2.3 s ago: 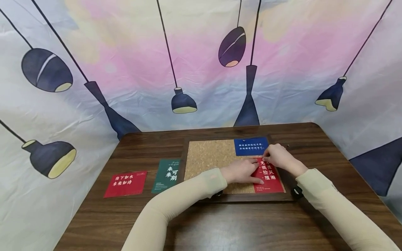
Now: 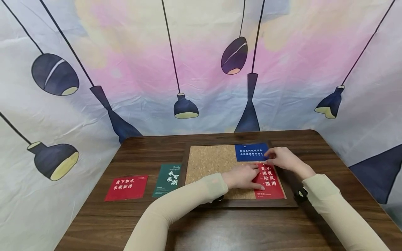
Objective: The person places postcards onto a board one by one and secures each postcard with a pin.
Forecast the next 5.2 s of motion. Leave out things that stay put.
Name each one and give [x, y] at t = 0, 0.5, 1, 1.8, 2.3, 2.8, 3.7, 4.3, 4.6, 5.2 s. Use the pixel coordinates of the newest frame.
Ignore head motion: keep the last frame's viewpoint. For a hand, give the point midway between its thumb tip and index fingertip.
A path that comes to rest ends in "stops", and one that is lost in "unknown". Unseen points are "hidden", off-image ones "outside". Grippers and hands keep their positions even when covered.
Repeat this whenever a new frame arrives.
left hand: [258, 180] [259, 180] [258, 180] [257, 180] [239, 175] [207, 160] [135, 143] [109, 144] [105, 150] [102, 163]

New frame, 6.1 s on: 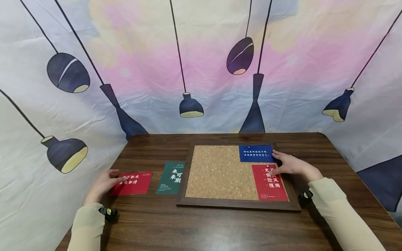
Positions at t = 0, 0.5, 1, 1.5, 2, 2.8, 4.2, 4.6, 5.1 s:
red postcard with horizontal white text: [132, 183] [131, 184] [134, 183] [134, 183] [134, 182] [133, 169] [180, 134] [197, 131] [212, 138]
left hand: [115, 175] [116, 177] [118, 180] [118, 182] [116, 179] [111, 167] [162, 129] [180, 125] [195, 131]

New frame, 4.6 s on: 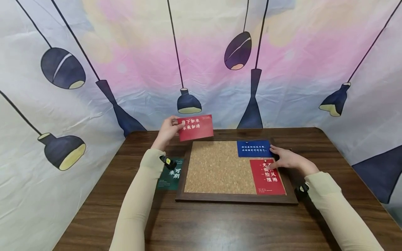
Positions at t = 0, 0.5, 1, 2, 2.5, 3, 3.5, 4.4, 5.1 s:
red postcard with horizontal white text: [195, 128] [210, 134] [214, 143] [215, 149] stops
left hand: [178, 122] [194, 128] [198, 137] [199, 144] [200, 145] [200, 146] [200, 145] [201, 148] [206, 152]

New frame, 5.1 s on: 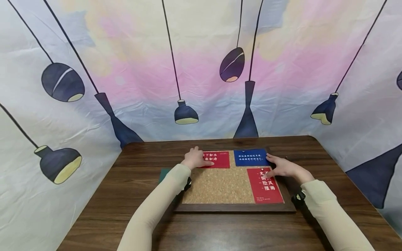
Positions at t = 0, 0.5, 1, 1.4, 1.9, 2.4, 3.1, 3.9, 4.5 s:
right hand: [261, 166] [260, 166] [260, 166] [260, 166] [260, 166] [260, 166] [260, 166] [260, 165] [270, 154]

